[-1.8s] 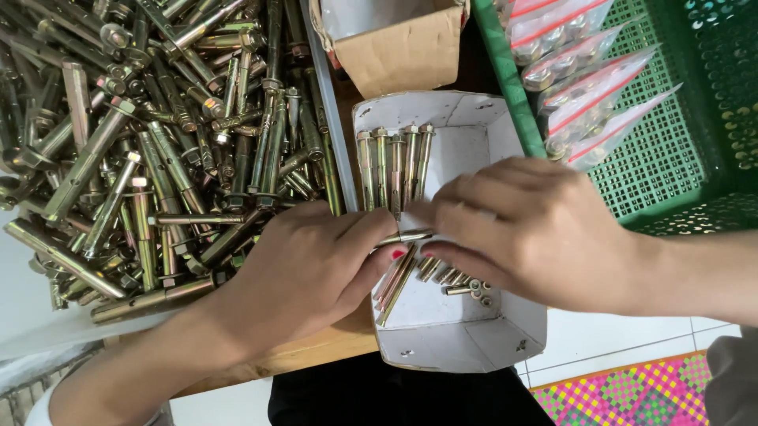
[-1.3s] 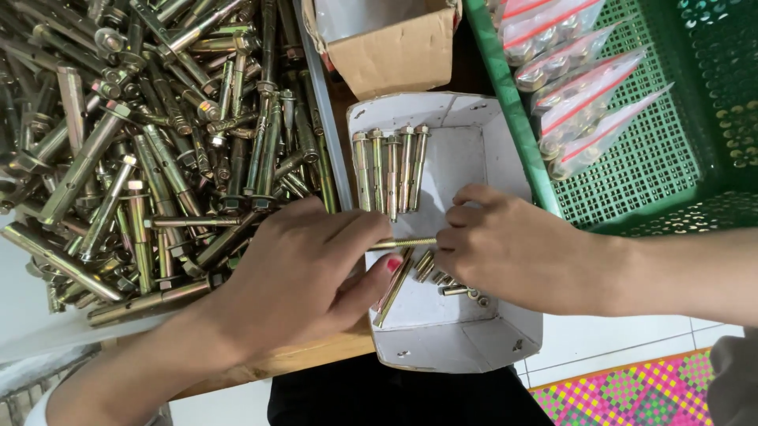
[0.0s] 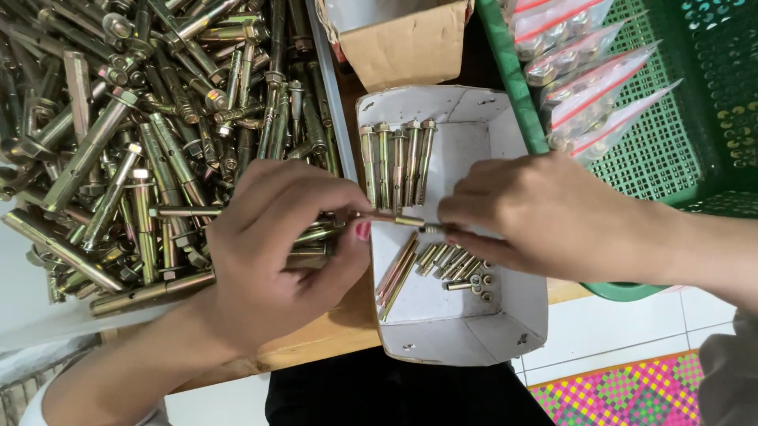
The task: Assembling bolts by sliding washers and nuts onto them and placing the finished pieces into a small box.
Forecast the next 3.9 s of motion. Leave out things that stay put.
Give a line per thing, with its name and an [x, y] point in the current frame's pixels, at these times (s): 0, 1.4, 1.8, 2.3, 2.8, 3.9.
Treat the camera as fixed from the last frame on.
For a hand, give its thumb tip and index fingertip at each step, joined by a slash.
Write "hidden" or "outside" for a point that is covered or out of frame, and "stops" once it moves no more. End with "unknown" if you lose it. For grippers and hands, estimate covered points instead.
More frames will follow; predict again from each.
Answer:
brass-coloured anchor bolt: [381, 217] [407, 240] [384, 286] stops
slotted metal sleeve: [438, 227] [435, 290] stops
left hand: [364, 224]/[365, 208] [382, 261]/[374, 244] [343, 215]/[357, 209] [201, 170]/[213, 158] [106, 159]/[153, 131] [261, 159]/[205, 86]
right hand: [464, 230]/[455, 220] [445, 229]/[430, 215] [430, 272]/[429, 264] [404, 240]/[405, 231] [250, 200]/[196, 175] [380, 182]/[353, 175]

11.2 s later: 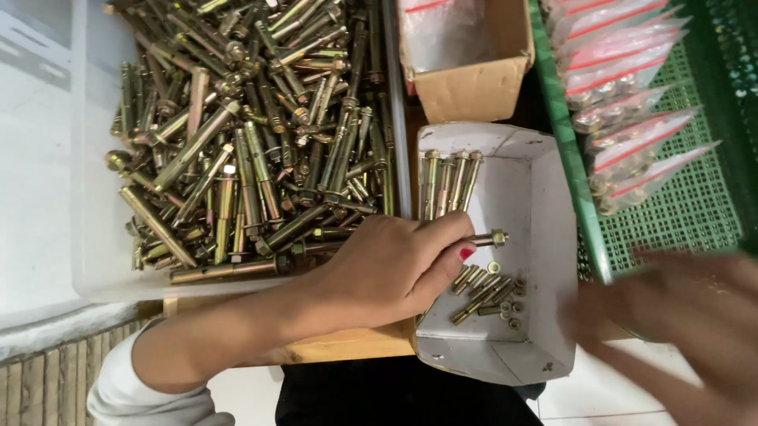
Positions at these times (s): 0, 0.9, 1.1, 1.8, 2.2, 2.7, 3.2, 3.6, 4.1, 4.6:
brass-coloured anchor bolt: [476, 240] [472, 239] [470, 240] [471, 240] [470, 249] [470, 248] [470, 246] [477, 289] [478, 278] [476, 256]
small hex nut: [499, 238] [494, 237] [492, 237] [495, 238] [499, 248] [497, 249] [497, 248] [502, 263] [507, 282] [505, 257]
left hand: [457, 252]/[458, 250] [451, 247]/[453, 237] [451, 247]/[452, 236] [450, 246]/[447, 238] [455, 260]/[459, 261] [450, 259]/[455, 257] [453, 255]/[460, 251] [454, 290]/[430, 300] [445, 280]/[457, 281] [452, 261]/[455, 262]
right hand: [545, 338]/[564, 277] [517, 273]/[496, 213] [511, 257]/[507, 224] [517, 253]/[503, 230] [507, 245]/[530, 258] [503, 259]/[505, 231] [505, 254]/[515, 255] [505, 298]/[522, 321] [502, 282]/[509, 244] [507, 260]/[510, 244]

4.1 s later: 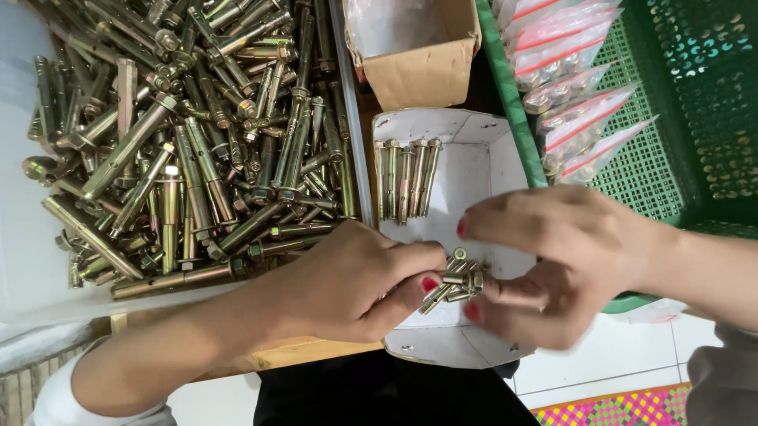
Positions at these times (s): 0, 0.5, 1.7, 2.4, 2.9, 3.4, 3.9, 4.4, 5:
brass-coloured anchor bolt: [448, 278] [444, 256] [439, 265] [441, 267] [442, 268] [442, 247] [431, 205] [429, 243] [423, 246]
small hex nut: [476, 280] [473, 255] hidden hidden hidden hidden hidden hidden hidden
left hand: [414, 283]/[427, 283] [420, 263]/[424, 264] [429, 265]/[413, 266] [425, 265]/[417, 261] [415, 265]/[415, 259] [426, 259]/[429, 241] [403, 220]/[408, 196] [422, 253]/[430, 234] [420, 255]/[429, 237]
right hand: [472, 281]/[474, 244] [475, 258]/[477, 242] [453, 274]/[456, 249] [460, 285]/[460, 244] [489, 274]/[479, 267] [464, 253]/[471, 229] [481, 210]/[472, 201] [454, 259]/[439, 245] [465, 271]/[439, 249]

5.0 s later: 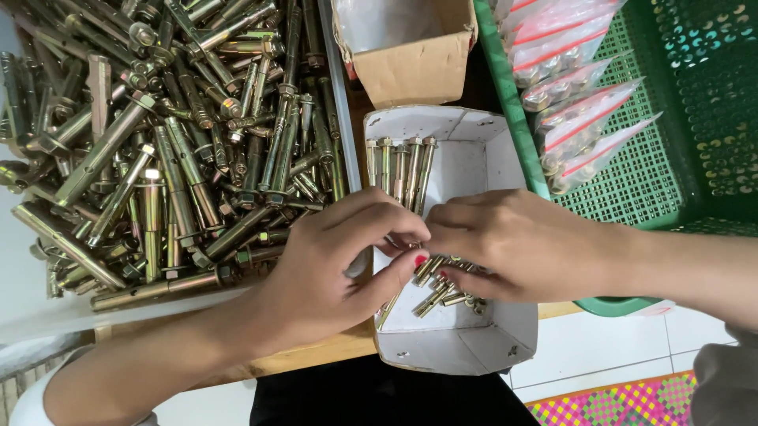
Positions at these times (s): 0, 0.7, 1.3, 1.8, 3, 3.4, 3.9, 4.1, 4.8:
brass-coloured anchor bolt: [417, 246] hidden hidden [402, 247] [396, 255] stops
brass-coloured anchor bolt: hidden hidden hidden hidden hidden hidden [339, 181] [380, 186] [429, 165]
small hex nut: hidden hidden hidden hidden hidden hidden hidden [423, 151] [444, 120]
left hand: [413, 256]/[422, 238] [419, 259]/[426, 247] [418, 260]/[409, 250] [397, 233]/[392, 212] [260, 191]/[263, 179] [256, 184]/[259, 168] [297, 227]/[288, 158] [370, 276]/[354, 173] [404, 193]/[417, 187]
right hand: [460, 270]/[433, 249] [485, 301]/[457, 295] [470, 291]/[442, 277] [435, 243]/[424, 232] [322, 198]/[333, 170] [329, 191]/[340, 176] [393, 155]/[379, 145] [438, 157]/[420, 148] [480, 139]/[482, 111]

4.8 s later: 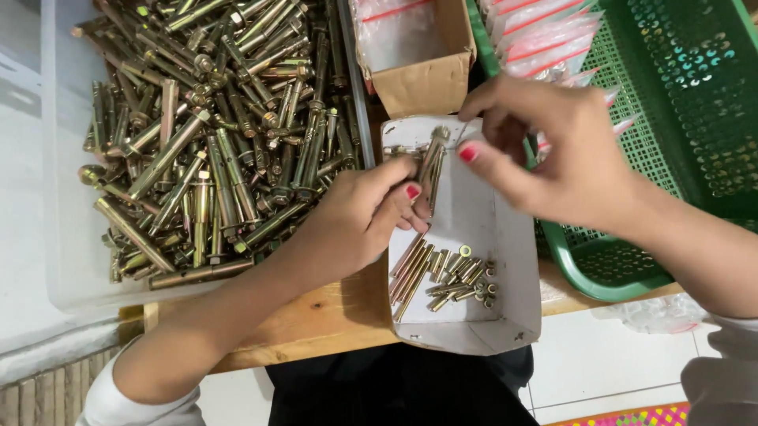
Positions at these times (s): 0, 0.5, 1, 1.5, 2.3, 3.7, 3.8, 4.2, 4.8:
brass-coloured anchor bolt: [429, 172] [435, 186] [437, 187] [434, 187] [434, 186] [436, 187] [433, 186] [437, 188] [441, 199]
small hex nut: [441, 135] [464, 168] [464, 169] [462, 170] [460, 171] hidden hidden hidden hidden
left hand: [408, 195]/[419, 191] [403, 210]/[420, 206] [403, 211]/[418, 206] [400, 210]/[418, 204] [399, 213]/[417, 207] [397, 213]/[417, 208] [396, 212]/[411, 211] [400, 214]/[415, 211] [396, 225]/[418, 214]
right hand: [470, 149]/[470, 126] [472, 168]/[479, 171] [473, 160]/[478, 170] [474, 166]/[479, 172] [479, 184]/[465, 168] [505, 187]/[504, 184] [522, 218]/[502, 204] [497, 266]/[504, 272] [478, 206]/[470, 180]

